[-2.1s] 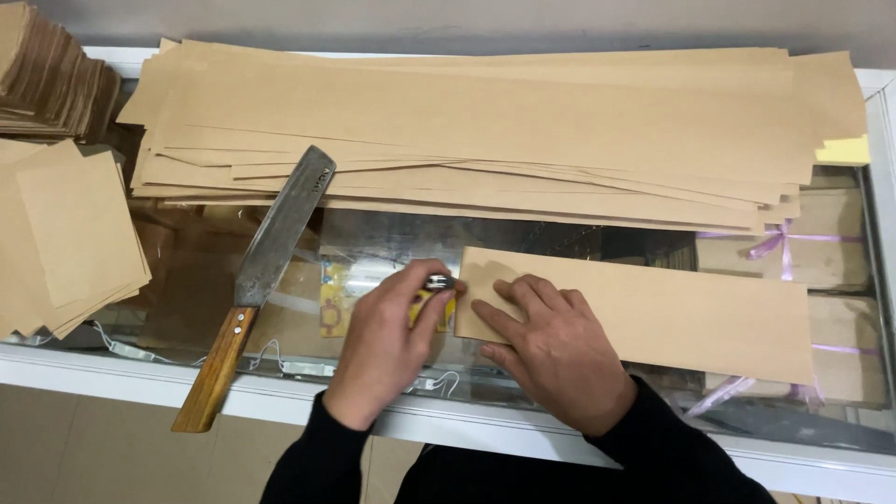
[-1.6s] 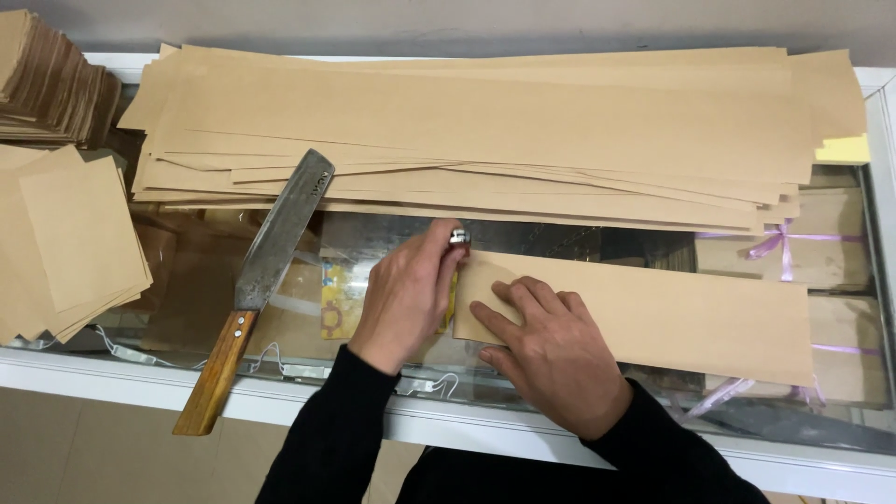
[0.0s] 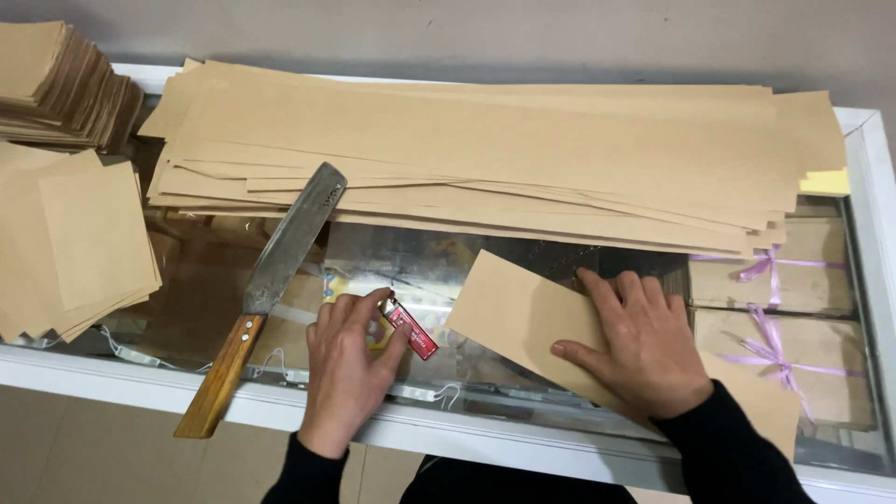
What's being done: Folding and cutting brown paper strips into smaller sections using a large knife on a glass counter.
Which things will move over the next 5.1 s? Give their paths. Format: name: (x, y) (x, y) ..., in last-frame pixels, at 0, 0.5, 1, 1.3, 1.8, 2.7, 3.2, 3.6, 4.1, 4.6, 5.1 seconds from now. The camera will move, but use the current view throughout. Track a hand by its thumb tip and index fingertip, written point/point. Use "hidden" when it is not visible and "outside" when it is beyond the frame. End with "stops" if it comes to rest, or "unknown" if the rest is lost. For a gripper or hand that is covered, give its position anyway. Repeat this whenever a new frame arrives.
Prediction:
large knife with wooden handle: (265, 297) (265, 297) (265, 297) (265, 297) (265, 295) (388, 313) (388, 317) (390, 318) (391, 317) (465, 298) (465, 298)
red lighter: (410, 329) hidden hidden hidden (403, 348) stops
folded brown paper strip: (623, 357) (607, 379) (591, 371) (570, 364) (595, 333) (638, 326) (638, 333) (641, 337) (640, 340) (601, 351) (602, 352)
left hand: (405, 328)/(390, 293) (486, 305)/(449, 282) (468, 298)/(467, 301) (451, 309)/(449, 322) (277, 318)/(231, 293) (389, 346)/(360, 305) (391, 351)/(360, 308) (394, 351)/(363, 309) (395, 351)/(364, 308) (472, 326)/(440, 282) (472, 327)/(440, 280)
right hand: (554, 346)/(585, 271) (540, 357)/(583, 279) (553, 322)/(568, 339) (544, 342)/(529, 342) (579, 291)/(572, 300) (635, 272)/(666, 291) (635, 272)/(638, 287) (640, 277)/(632, 286) (640, 277)/(656, 302) (584, 306)/(571, 310) (585, 311)/(577, 322)

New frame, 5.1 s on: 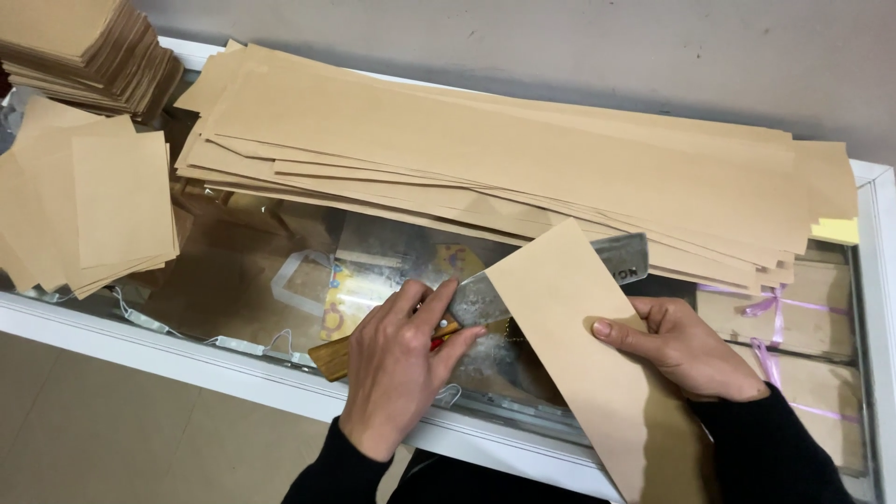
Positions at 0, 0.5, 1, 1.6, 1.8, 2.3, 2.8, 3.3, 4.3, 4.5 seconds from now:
large knife with wooden handle: (476, 302) (435, 312) (447, 309) (469, 314) (447, 311) (463, 314) (422, 316) (454, 313) (315, 262) (313, 258)
folded brown paper strip: (605, 371) (630, 362) (619, 373) (595, 378) (616, 383) (593, 381) (621, 387) (604, 389) (616, 348) (604, 323)
left hand: (481, 331)/(454, 281) (437, 344)/(413, 296) (448, 344)/(426, 290) (478, 339)/(455, 284) (448, 342)/(427, 293) (475, 338)/(453, 285) (422, 345)/(403, 295) (455, 344)/(436, 291) (322, 285)/(288, 261) (351, 288)/(324, 263)
right hand: (592, 328)/(582, 339) (617, 321)/(606, 331) (607, 334)/(590, 336) (582, 344)/(571, 353) (603, 344)/(581, 345) (578, 351)/(572, 361) (607, 350)/(598, 361) (590, 363)/(582, 372) (590, 303)/(591, 311) (611, 279)/(599, 257)

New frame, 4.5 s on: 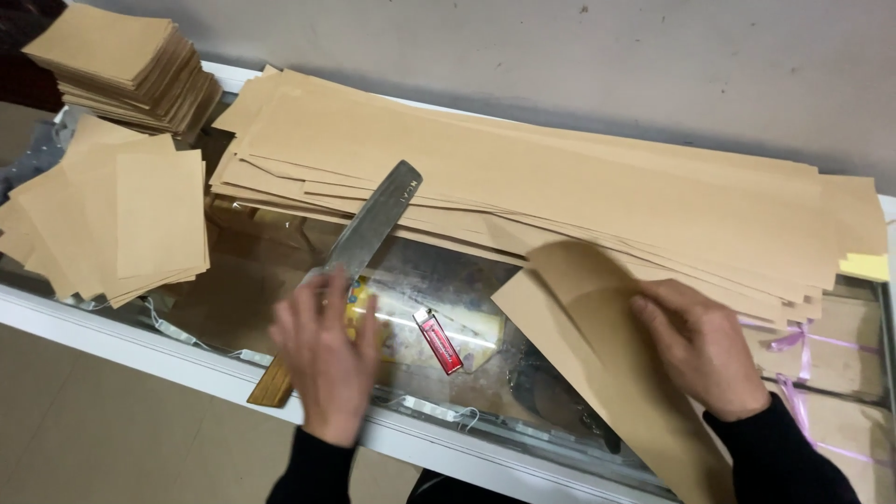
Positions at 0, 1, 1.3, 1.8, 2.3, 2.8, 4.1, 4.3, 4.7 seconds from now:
folded brown paper strip: (630, 350) (501, 330) (484, 319) (536, 352) (548, 357) stops
left hand: (378, 305)/(354, 280) (396, 290)/(407, 311) (374, 300)/(389, 308) (557, 402)/(573, 352) (592, 428)/(586, 364) (490, 367)/(493, 312) (490, 364)/(497, 318) (490, 364)/(497, 318) (497, 369)/(495, 316)
right hand: (637, 306)/(625, 284) (590, 354)/(594, 366) (614, 363)/(608, 367) (619, 354)/(610, 373) (614, 358)/(615, 378) stops

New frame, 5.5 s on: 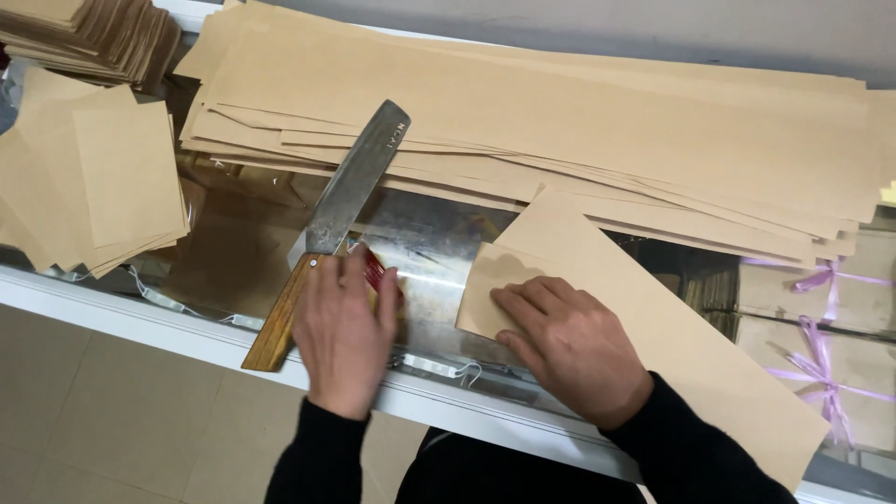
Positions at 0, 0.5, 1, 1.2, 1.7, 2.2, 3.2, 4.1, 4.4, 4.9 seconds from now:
large knife with wooden handle: (329, 234) (329, 234) (329, 234) (329, 234) (329, 234) (329, 234) (329, 234) (329, 234) (323, 234) (411, 277)
red lighter: (375, 273) (429, 266) (470, 244) (474, 223) (464, 265) (444, 333) (425, 334) stops
folded brown paper strip: (529, 301) (527, 302) (529, 300) (529, 302) (529, 299) (532, 304) (524, 306) (550, 308) (592, 289) (648, 277)
left hand: (391, 273)/(362, 252) (433, 282)/(426, 259) (473, 258)/(476, 245) (474, 237)/(470, 239) (464, 276)/(469, 263) (447, 343)/(452, 327) (469, 306)/(474, 292) (366, 271)/(330, 236) (323, 274)/(283, 236) (396, 323)/(370, 279)
right hand: (497, 335)/(495, 294) (492, 341)/(492, 297) (488, 344)/(491, 305) (489, 344)/(490, 304) (489, 343)/(492, 306) (497, 346)/(498, 301) (573, 313)/(579, 306) (568, 326)/(560, 338) (607, 303)/(592, 313) (662, 291)/(644, 295)

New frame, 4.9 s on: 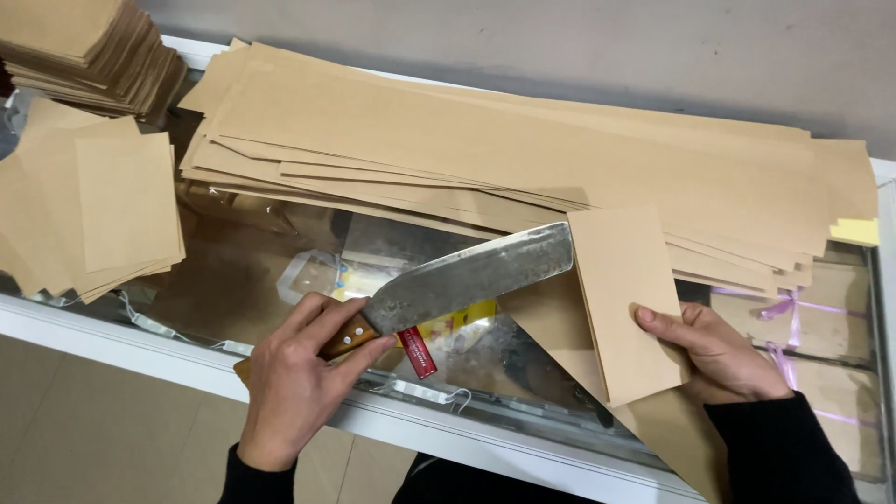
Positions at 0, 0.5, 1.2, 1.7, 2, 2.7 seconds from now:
large knife with wooden handle: (403, 302) (410, 308) (492, 299) (435, 309) (478, 309) (442, 316)
folded brown paper strip: (627, 304) (625, 306) (571, 330) (618, 328) (579, 336) (612, 338)
left hand: (389, 346)/(364, 303) (397, 352)/(370, 308) (490, 329)/(463, 285) (423, 342)/(400, 296) (467, 341)/(447, 293) (435, 350)/(413, 305)
right hand: (641, 317)/(624, 322) (637, 318)/(616, 325) (586, 350)/(577, 361) (628, 344)/(616, 361) (596, 352)/(589, 365) (623, 356)/(618, 371)

